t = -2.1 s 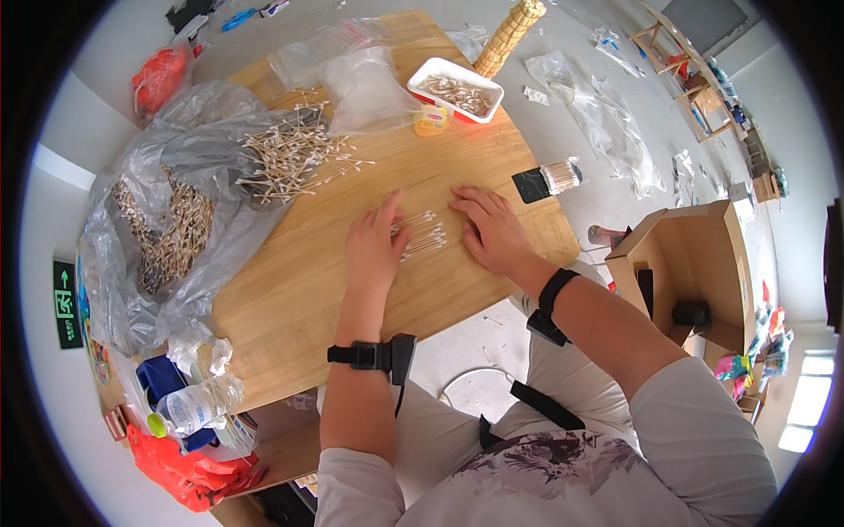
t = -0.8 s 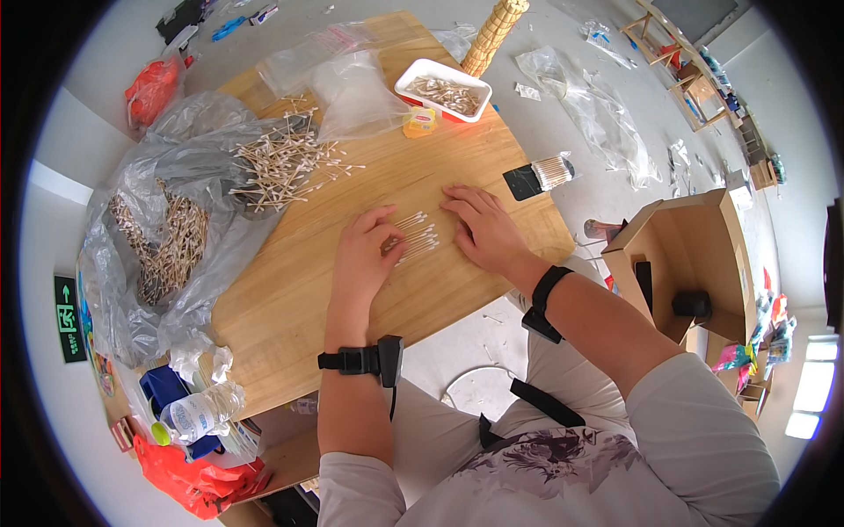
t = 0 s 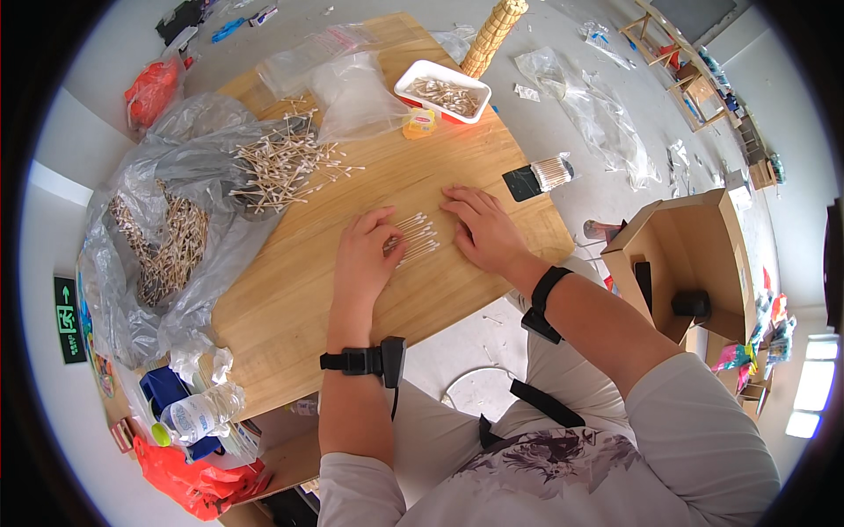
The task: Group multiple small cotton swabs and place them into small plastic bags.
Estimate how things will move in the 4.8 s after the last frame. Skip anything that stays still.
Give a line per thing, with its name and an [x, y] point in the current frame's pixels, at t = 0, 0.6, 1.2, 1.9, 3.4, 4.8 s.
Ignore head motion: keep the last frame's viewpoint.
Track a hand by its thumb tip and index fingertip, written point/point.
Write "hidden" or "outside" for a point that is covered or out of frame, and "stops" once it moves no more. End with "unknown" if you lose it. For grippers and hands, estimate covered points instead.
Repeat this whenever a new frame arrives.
left hand: [402, 245]/[397, 239] [406, 245]/[395, 237] [408, 242]/[397, 236] [406, 241]/[396, 236] [409, 254]/[396, 238] [411, 267]/[404, 220]

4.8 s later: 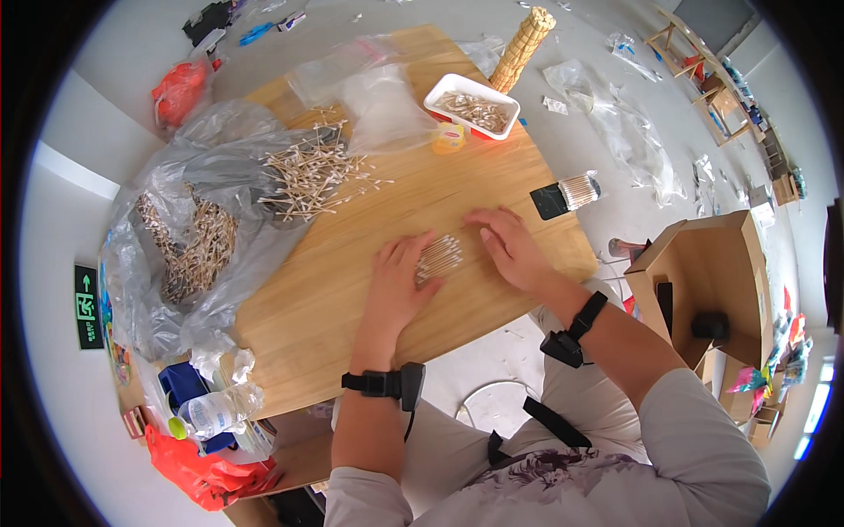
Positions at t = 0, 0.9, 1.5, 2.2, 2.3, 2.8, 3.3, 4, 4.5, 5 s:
small bunch of cotton swabs: [438, 257] [435, 256] [429, 263] [437, 258] [436, 258] [451, 256] [447, 253] [442, 250] [461, 240] [523, 202]
small clear zip bag of swabs: [579, 191] [579, 191] [579, 191] [579, 191] [579, 191] [579, 191] [579, 191] [579, 191] [552, 188] [557, 192]
left hand: [436, 281]/[431, 234] [391, 256]/[403, 220] [348, 259]/[371, 222] [386, 257]/[403, 217] [389, 256]/[409, 215] [467, 264]/[434, 222] unknown
right hand: [484, 234]/[470, 219] [456, 226]/[435, 213] [432, 286]/[425, 231] [469, 225]/[446, 207] [465, 225]/[442, 207] [483, 285]/[471, 245] [462, 307]/[452, 264] [512, 247]/[498, 224] [581, 193]/[565, 196] [563, 176]/[553, 170]

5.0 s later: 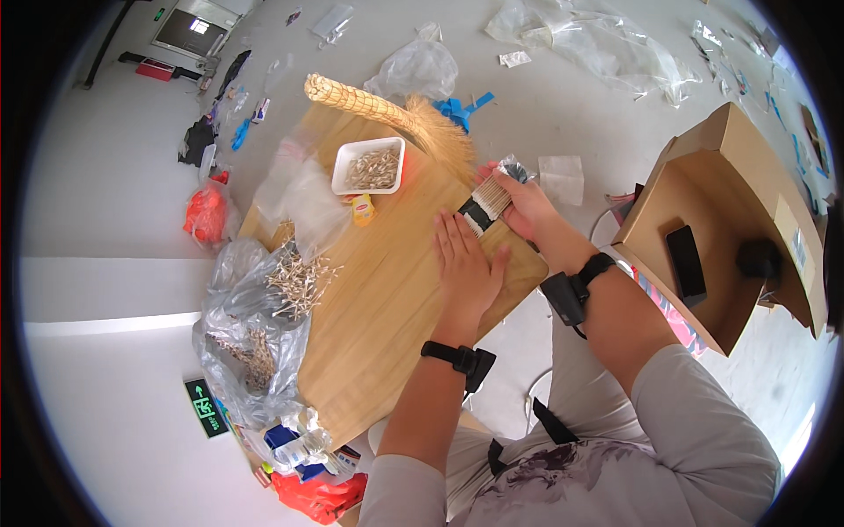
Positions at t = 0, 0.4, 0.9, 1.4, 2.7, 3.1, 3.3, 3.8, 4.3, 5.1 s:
small bunch of cotton swabs: [464, 221] [473, 216] [470, 221] [488, 203] hidden hidden hidden hidden hidden hidden
small clear zip bag of swabs: [497, 191] [494, 197] [494, 193] [496, 195] [530, 149] [495, 470] outside outside outside outside
left hand: [503, 247]/[455, 215] [510, 234]/[460, 204] [434, 220]/[434, 195] [447, 201]/[457, 170] [505, 219]/[474, 199] [501, 451]/[486, 478] [497, 519]/outside outside outside outside
right hand: [496, 169]/[489, 166] [497, 176]/[490, 173] [506, 163]/[490, 164] [507, 166]/[490, 168] [537, 145]/[527, 136] [523, 403]/[528, 345] [509, 502]/outside outside outside outside

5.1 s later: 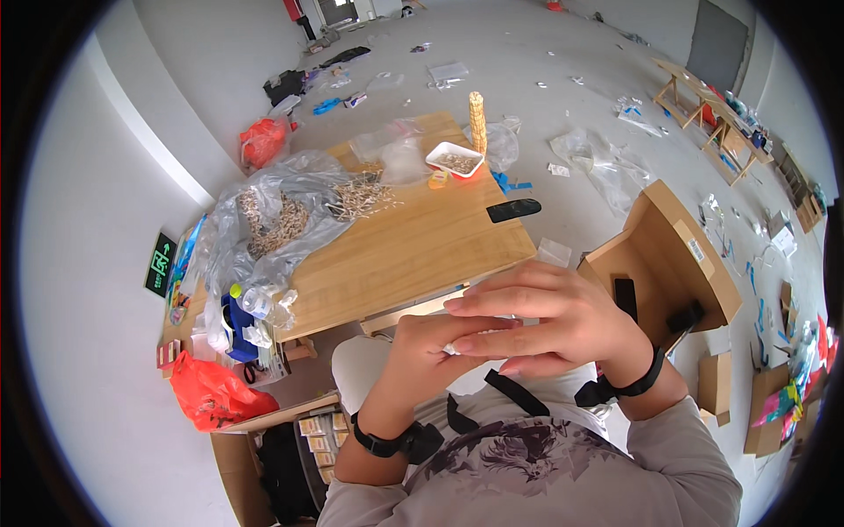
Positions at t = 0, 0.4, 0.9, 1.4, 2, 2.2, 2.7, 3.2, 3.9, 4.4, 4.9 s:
small clear zip bag of swabs: [468, 347] [468, 345] [469, 345] [470, 345] [472, 349] [476, 333] [463, 318] [460, 321] [453, 313] [450, 303] [450, 305]
left hand: [501, 347]/[502, 324] [497, 354]/[502, 337] [497, 352]/[499, 334] [491, 350]/[493, 326] [493, 361]/[479, 331] [495, 345]/[479, 300] [462, 321]/[470, 293] [468, 321]/[471, 295] [471, 322]/[448, 302] [441, 301]/[422, 268] [429, 294]/[426, 278]
right hand: [499, 373]/[467, 350] [496, 373]/[466, 347] [495, 372]/[467, 348] [489, 366]/[474, 345] [483, 337]/[475, 307] [488, 331]/[483, 309] [490, 345]/[474, 312] [479, 338]/[465, 318] [483, 325]/[483, 299] [488, 337]/[475, 296] [489, 335]/[474, 294]

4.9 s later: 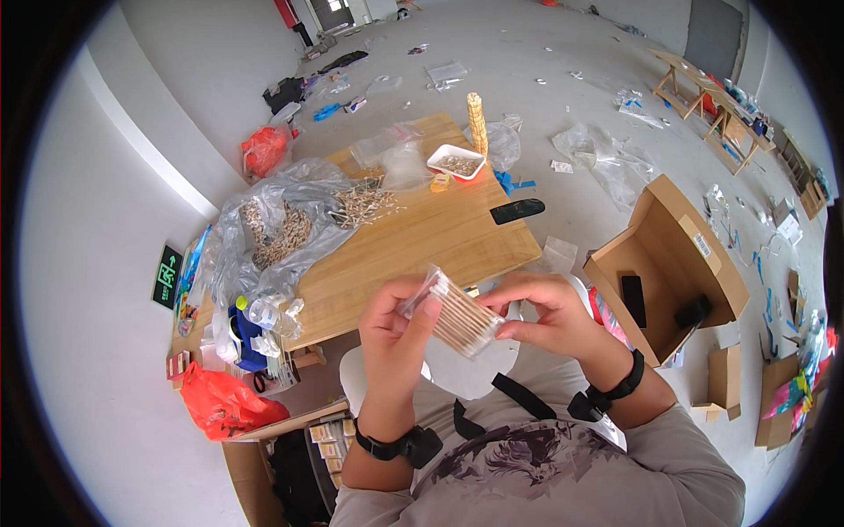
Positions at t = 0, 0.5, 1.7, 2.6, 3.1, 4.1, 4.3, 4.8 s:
small clear zip bag of swabs: [452, 314] [444, 293] [458, 285] [459, 286] [462, 286] [456, 288] [457, 291] [450, 280]
left hand: [431, 303]/[428, 287] [444, 292]/[429, 268] [449, 280]/[456, 284] [463, 291]/[459, 283] [451, 283]/[461, 281] [455, 281]/[453, 281] [452, 279]/[455, 279] [443, 275]/[445, 276]
right hand: [493, 342]/[476, 301] [480, 326]/[470, 291] [461, 277]/[463, 279] [467, 274]/[468, 277] [465, 282]/[467, 281] [468, 294]/[470, 290] [469, 296]/[471, 292] [453, 279]/[456, 268]

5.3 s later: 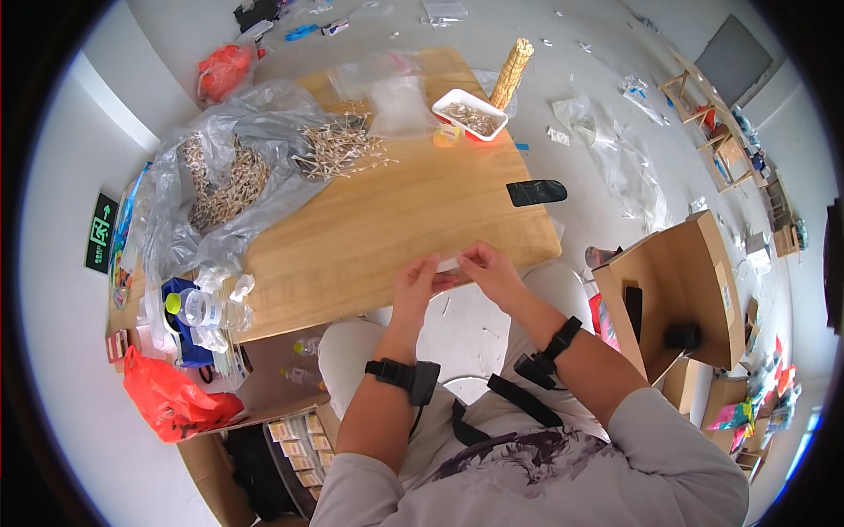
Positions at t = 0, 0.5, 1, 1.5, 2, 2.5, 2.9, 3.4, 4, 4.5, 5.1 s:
small clear zip bag of swabs: [448, 266] [452, 267] [451, 254] [454, 255] [458, 258] [471, 247] [465, 264] [454, 275] [461, 275] [467, 256] [463, 259]
left hand: [437, 257]/[444, 257] [438, 257]/[450, 256] [454, 269]/[449, 272] [441, 260]/[449, 261] [448, 264]/[449, 258] [457, 271]/[447, 247] [435, 257]/[436, 239] [431, 260]/[444, 269] [445, 263]/[453, 265] [444, 258]/[452, 255] [453, 267]/[449, 252]
right hand: [458, 261]/[458, 260] [460, 258]/[462, 261] [474, 246]/[472, 248] [469, 270]/[469, 262] [470, 273]/[472, 264] [468, 268]/[468, 259] [476, 265]/[478, 259] [460, 254]/[464, 258] [465, 245]/[472, 255] [472, 253]/[470, 249] [468, 266]/[466, 250]

